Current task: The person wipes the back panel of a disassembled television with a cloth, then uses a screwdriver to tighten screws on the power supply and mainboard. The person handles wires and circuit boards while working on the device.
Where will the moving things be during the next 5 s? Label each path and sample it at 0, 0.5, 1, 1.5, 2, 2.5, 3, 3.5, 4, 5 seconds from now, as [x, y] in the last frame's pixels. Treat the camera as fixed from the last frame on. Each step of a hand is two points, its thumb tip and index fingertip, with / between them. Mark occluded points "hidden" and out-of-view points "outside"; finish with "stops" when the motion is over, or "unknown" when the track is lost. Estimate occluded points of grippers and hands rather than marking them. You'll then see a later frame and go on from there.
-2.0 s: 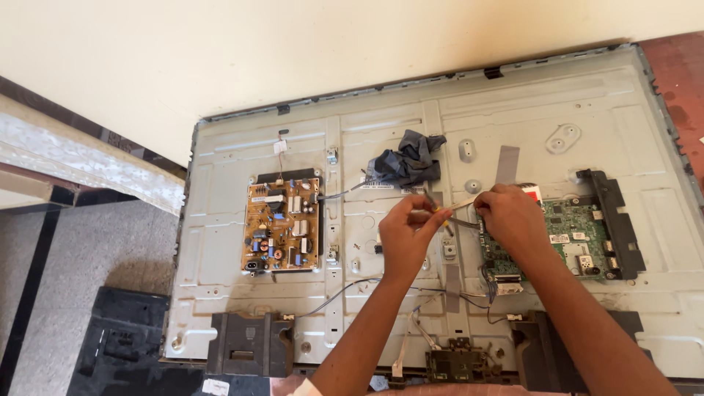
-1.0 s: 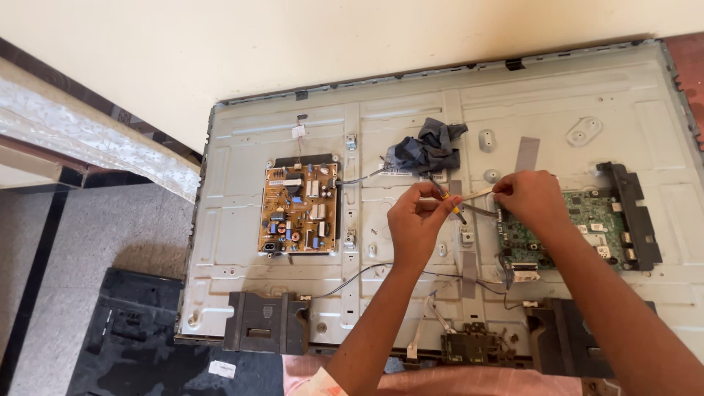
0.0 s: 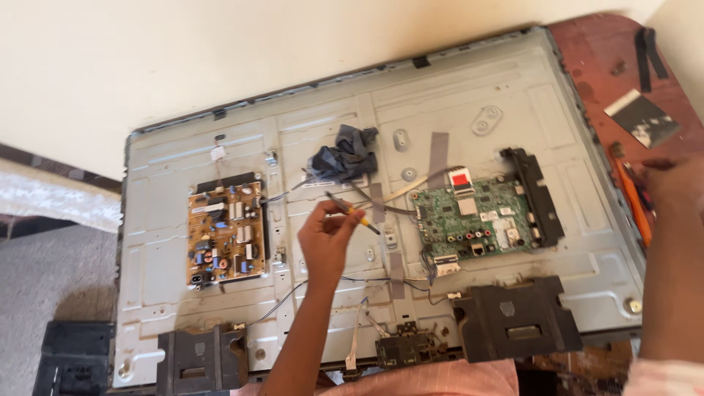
yellow-handled screwdriver: [353, 213] [460, 204] [543, 148] [529, 150] [522, 150] [520, 145] [520, 153] [525, 150] [514, 150] [527, 149]
left hand: [361, 212]/[352, 208] [471, 211]/[456, 189] [447, 262]/[441, 236] [442, 264]/[439, 239] [482, 185]/[475, 145] [543, 142]/[549, 131] [536, 158]/[552, 146] [544, 152]/[546, 144] [534, 149]/[527, 143] [534, 145]/[535, 140]
right hand: [638, 159]/[639, 153] [469, 207]/[468, 192] [531, 158]/[531, 157] [518, 161]/[524, 160] [512, 165]/[521, 158] [505, 173]/[516, 163] [511, 170]/[519, 161] [510, 155]/[512, 151] [510, 162]/[512, 154] [523, 144]/[519, 143]

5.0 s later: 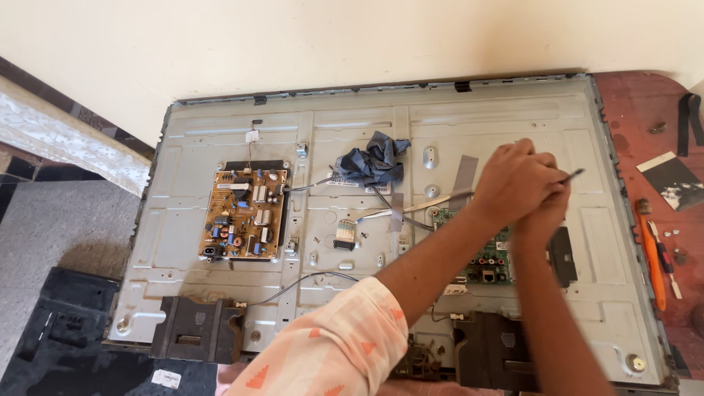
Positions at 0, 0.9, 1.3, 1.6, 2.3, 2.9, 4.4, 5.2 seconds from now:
yellow-handled screwdriver: [551, 188] [551, 177] [542, 261] [477, 269] [457, 269] [446, 274] [439, 273] [443, 267]
left hand: [560, 184]/[561, 180] [567, 175]/[565, 155] [448, 290]/[441, 276] [425, 285]/[427, 277] [426, 288]/[427, 275] [443, 276]/[453, 262] [442, 280]/[442, 260] [440, 275]/[446, 255]
right hand: [548, 183]/[543, 180] [536, 193]/[542, 182] [515, 256]/[510, 253] [460, 271]/[458, 264] [441, 273]/[443, 263] [441, 278]/[448, 270] stops

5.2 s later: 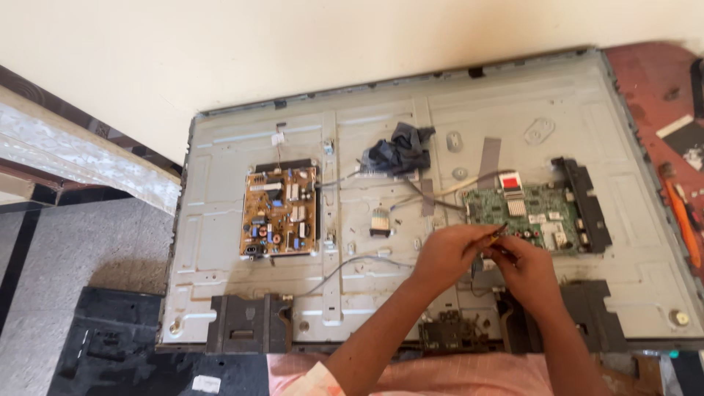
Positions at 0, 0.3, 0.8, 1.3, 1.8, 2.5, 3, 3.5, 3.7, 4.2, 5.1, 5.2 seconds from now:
yellow-handled screwdriver: [489, 240] [480, 243] [428, 224] [397, 223] [397, 222] [399, 221] [400, 221] [400, 220] [400, 220] [390, 224] [656, 228] [638, 236]
left hand: [493, 244]/[496, 226] [492, 245]/[480, 232] [433, 215]/[420, 206] [400, 213]/[387, 209] [401, 213]/[387, 208] [404, 215]/[390, 209] [404, 213]/[390, 208] [404, 212]/[390, 206] [403, 213]/[389, 205] [393, 219]/[380, 211] [578, 269]/[574, 223] [557, 278]/[559, 241]
right hand: [489, 253]/[490, 243] [486, 258]/[487, 240] [476, 257]/[482, 252] [477, 258]/[481, 255] [476, 258]/[475, 253] [474, 259]/[478, 254] [473, 262]/[473, 254] [473, 260]/[475, 256] [508, 242]/[514, 235] [682, 186]/[696, 184] [631, 232]/[628, 221] [623, 240]/[619, 231]

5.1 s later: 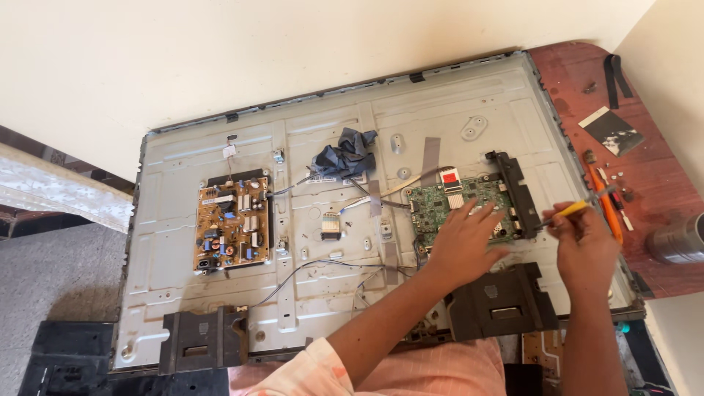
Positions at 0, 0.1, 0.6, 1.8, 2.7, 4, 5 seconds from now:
yellow-handled screwdriver: [573, 208] [561, 217] [539, 220] [536, 222] [532, 214] [531, 219] [539, 219]
left hand: [510, 253]/[504, 210] [496, 264]/[496, 228] [490, 255]/[492, 222] [555, 227]/[549, 213] [547, 217]/[539, 205] [549, 222]/[548, 209] [554, 228]/[555, 213]
right hand: [553, 214]/[550, 204] [548, 222]/[545, 214] [529, 227]/[528, 220] [526, 231]/[533, 221] [517, 219]/[511, 212] [523, 209]/[522, 207] [521, 220]/[518, 207]

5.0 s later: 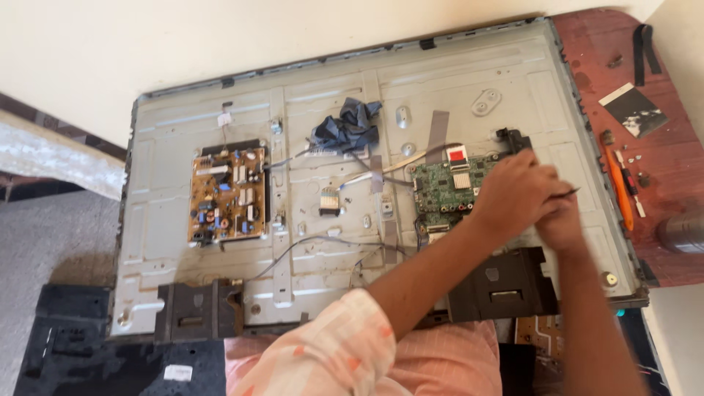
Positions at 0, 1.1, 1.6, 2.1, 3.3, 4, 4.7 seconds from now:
yellow-handled screwdriver: [549, 201] [569, 196] [614, 200] [573, 202] [562, 201] [557, 207] [553, 196]
left hand: [565, 212]/[567, 196] [581, 202]/[569, 191] [540, 190]/[534, 165] [506, 188]/[510, 181] [564, 200]/[585, 185] [562, 210]/[574, 198] [564, 210]/[554, 194]
right hand: [529, 202]/[527, 188] [556, 208]/[558, 207] [593, 196]/[594, 185] [555, 199]/[558, 195] [545, 206]/[547, 206] [534, 214]/[542, 218] [530, 187]/[533, 187]

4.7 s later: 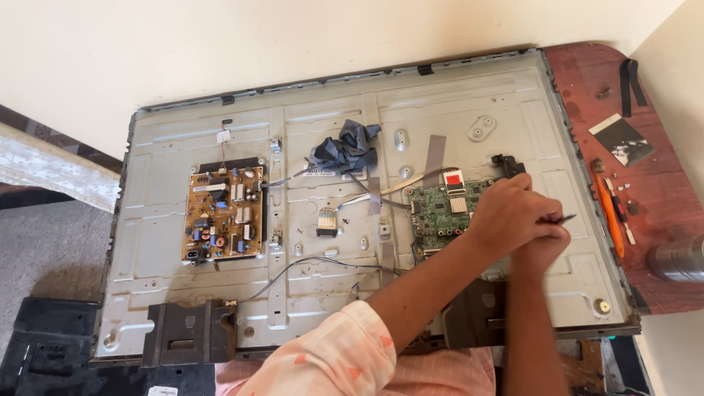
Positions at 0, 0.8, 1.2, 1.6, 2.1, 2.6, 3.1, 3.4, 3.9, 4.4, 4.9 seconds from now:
yellow-handled screwdriver: [550, 223] [536, 224] [533, 229] [562, 242] [529, 217] [432, 187] [537, 153] [529, 155] [529, 160] [530, 157] [531, 155]
left hand: [562, 239]/[552, 222] [555, 233]/[535, 221] [538, 234]/[551, 221] [577, 254]/[578, 251] [545, 228]/[528, 215] [452, 168]/[453, 159] [396, 190]/[385, 162] [379, 188]/[377, 171] [379, 191]/[381, 175] stops
right hand: [527, 212]/[530, 212] [536, 228]/[542, 233] [529, 237]/[536, 227] [525, 225]/[544, 215] [505, 224]/[509, 217] [513, 229]/[514, 205] [520, 147]/[516, 152] [515, 151]/[511, 158] stops

